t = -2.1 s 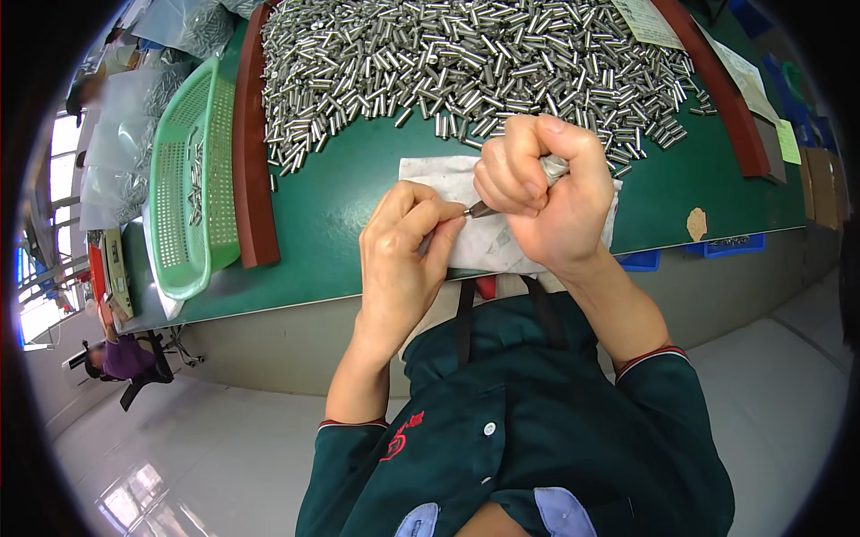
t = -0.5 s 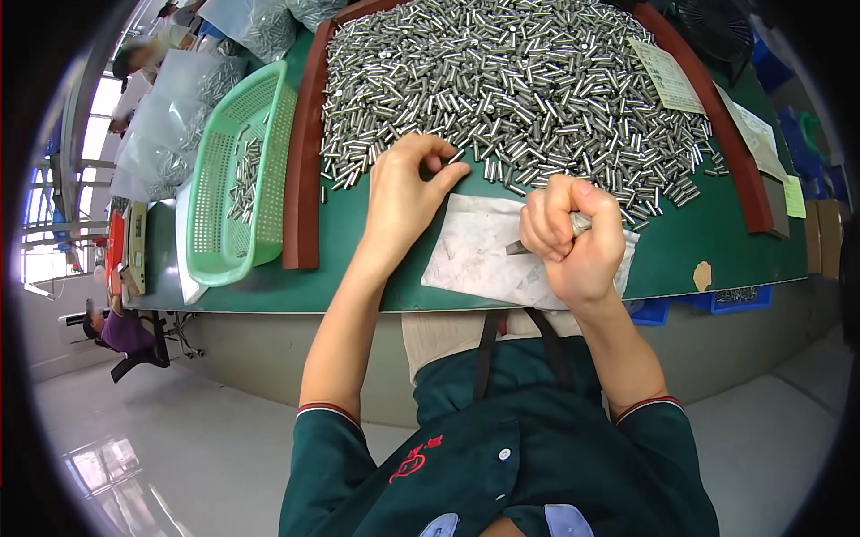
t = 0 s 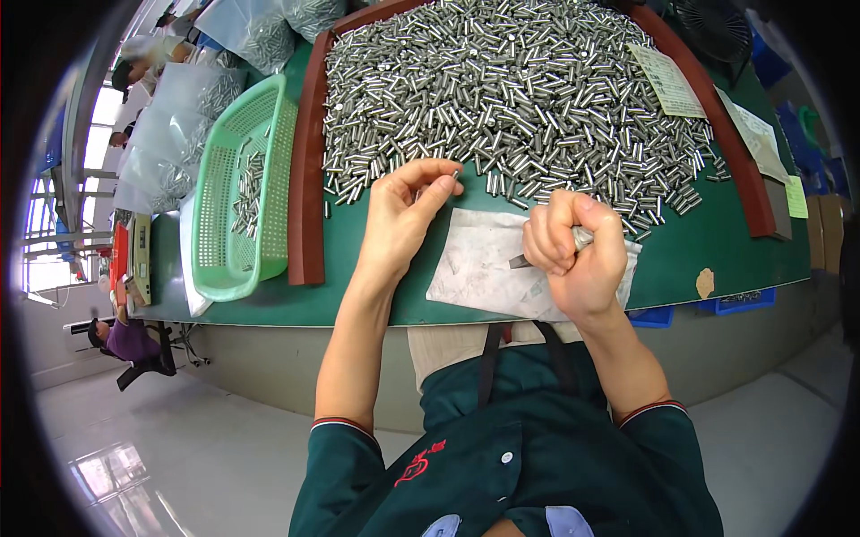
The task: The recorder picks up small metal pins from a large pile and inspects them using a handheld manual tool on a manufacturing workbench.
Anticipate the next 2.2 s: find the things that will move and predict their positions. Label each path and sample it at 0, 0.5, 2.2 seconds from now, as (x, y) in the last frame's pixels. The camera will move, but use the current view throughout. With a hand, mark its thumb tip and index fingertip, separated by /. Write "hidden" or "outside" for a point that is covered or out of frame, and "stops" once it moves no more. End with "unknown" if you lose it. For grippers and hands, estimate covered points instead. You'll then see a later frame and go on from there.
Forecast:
small metal pin: (456, 172) (435, 168) hidden
left hand: (451, 179)/(457, 171) (422, 162)/(442, 165) (436, 181)/(427, 186)

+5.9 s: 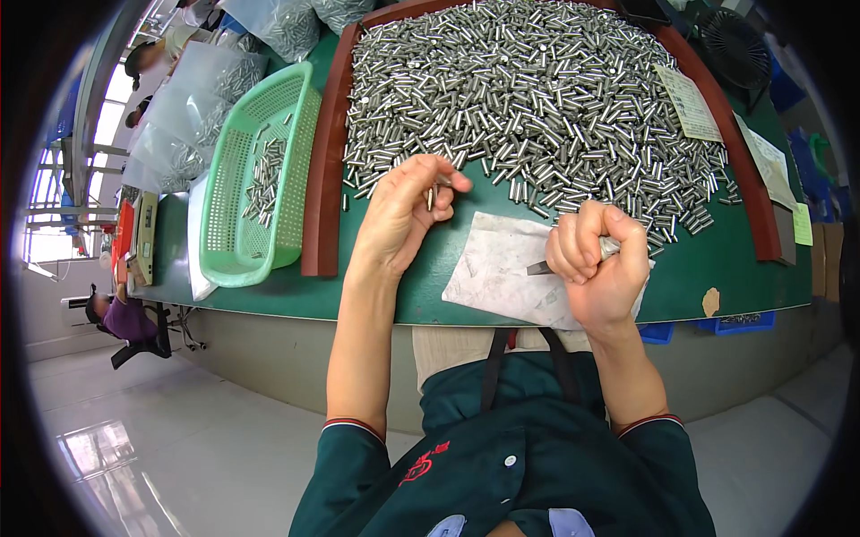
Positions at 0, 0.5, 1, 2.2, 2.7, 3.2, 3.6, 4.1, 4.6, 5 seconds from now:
small metal pin: hidden hidden hidden (459, 165) (463, 170) (464, 167) (484, 203) (514, 279) stops
left hand: (435, 163)/(451, 171) (476, 173)/(464, 171) (462, 171)/(461, 169) (452, 168)/(458, 156) (462, 176)/(467, 165) (463, 176)/(466, 167) (481, 211)/(479, 209) (504, 285)/(500, 282) stops

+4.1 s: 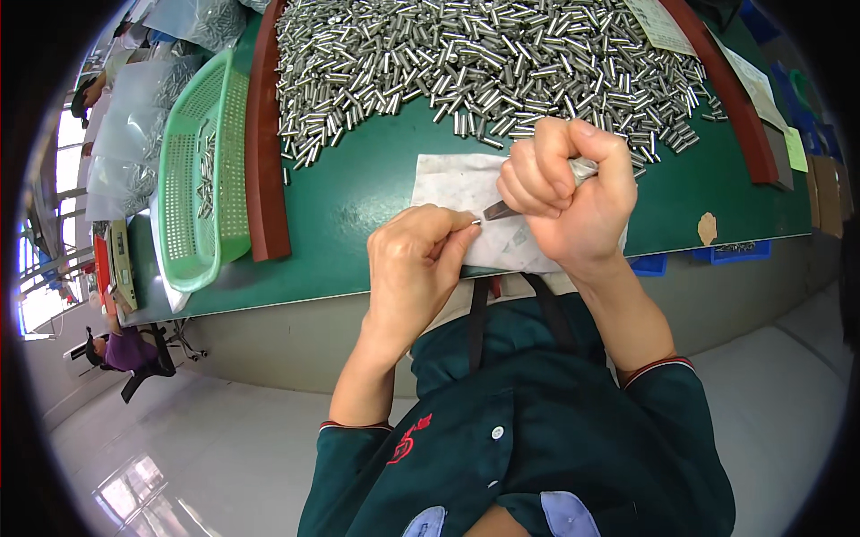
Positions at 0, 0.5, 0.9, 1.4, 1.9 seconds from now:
metal scraper tool with wrapped handle: (540, 189) (534, 192) (534, 193) (522, 195) (554, 190)
right hand: (574, 123)/(570, 188) (557, 120)/(557, 189) (559, 125)/(562, 192) (532, 136)/(542, 200) (583, 126)/(579, 190)

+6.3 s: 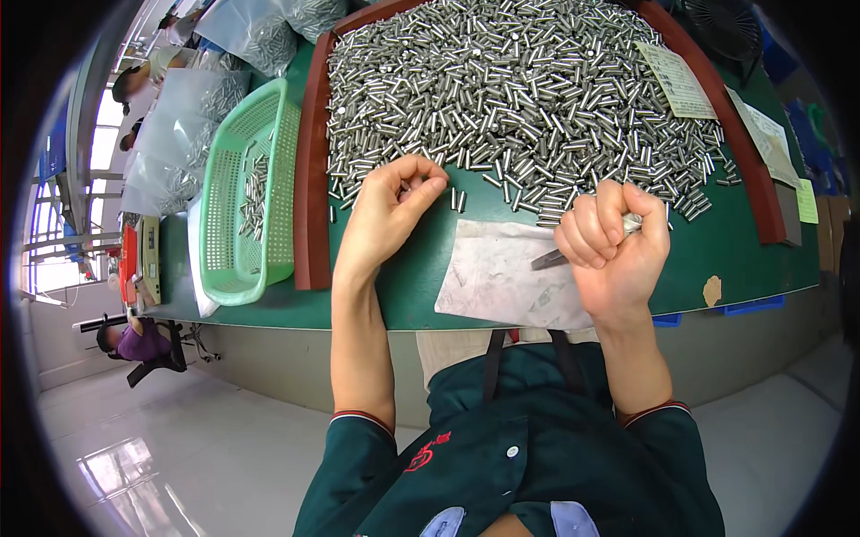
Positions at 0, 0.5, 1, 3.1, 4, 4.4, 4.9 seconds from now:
small metal pin: hidden hidden hidden (522, 276) (461, 243) (456, 240) hidden
left hand: (439, 183)/(436, 184) (435, 202)/(427, 197) (428, 168)/(435, 182) (514, 284)/(504, 283) (447, 234)/(467, 234) (443, 228)/(468, 227) (304, 225)/(327, 213)

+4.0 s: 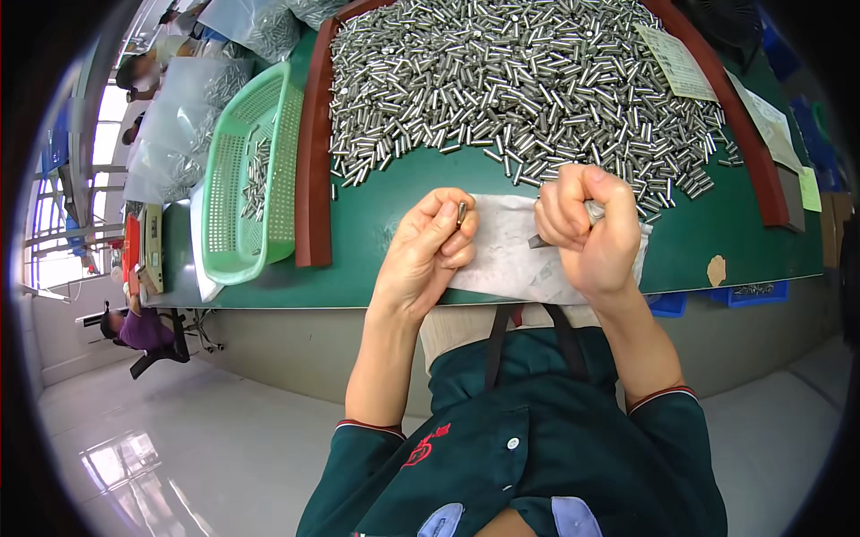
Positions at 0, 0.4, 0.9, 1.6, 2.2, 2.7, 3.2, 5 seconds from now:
small metal pin: hidden hidden hidden hidden hidden hidden (488, 156) (515, 239)
left hand: (447, 204)/(467, 204) (443, 198)/(468, 198) (305, 193)/(327, 181) (441, 153)/(440, 145) (439, 150)/(450, 144) (430, 137)/(452, 141) (476, 162)/(475, 153) (502, 247)/(494, 246)

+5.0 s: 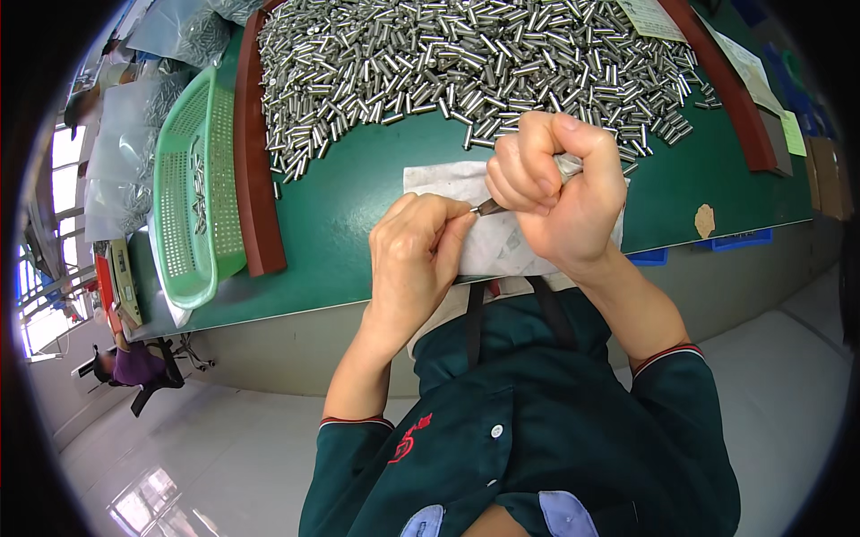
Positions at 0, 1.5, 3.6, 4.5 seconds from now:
small metal pin: (474, 209) (376, 169) hidden hidden
small metal pin: hidden hidden (429, 115) (392, 113)
left hand: (461, 220)/(451, 221) (365, 160)/(388, 146) (420, 121)/(414, 114) (381, 111)/(393, 117)
right hand: (555, 117)/(554, 185) (528, 121)/(536, 182) (531, 125)/(537, 186) (535, 124)/(539, 189)

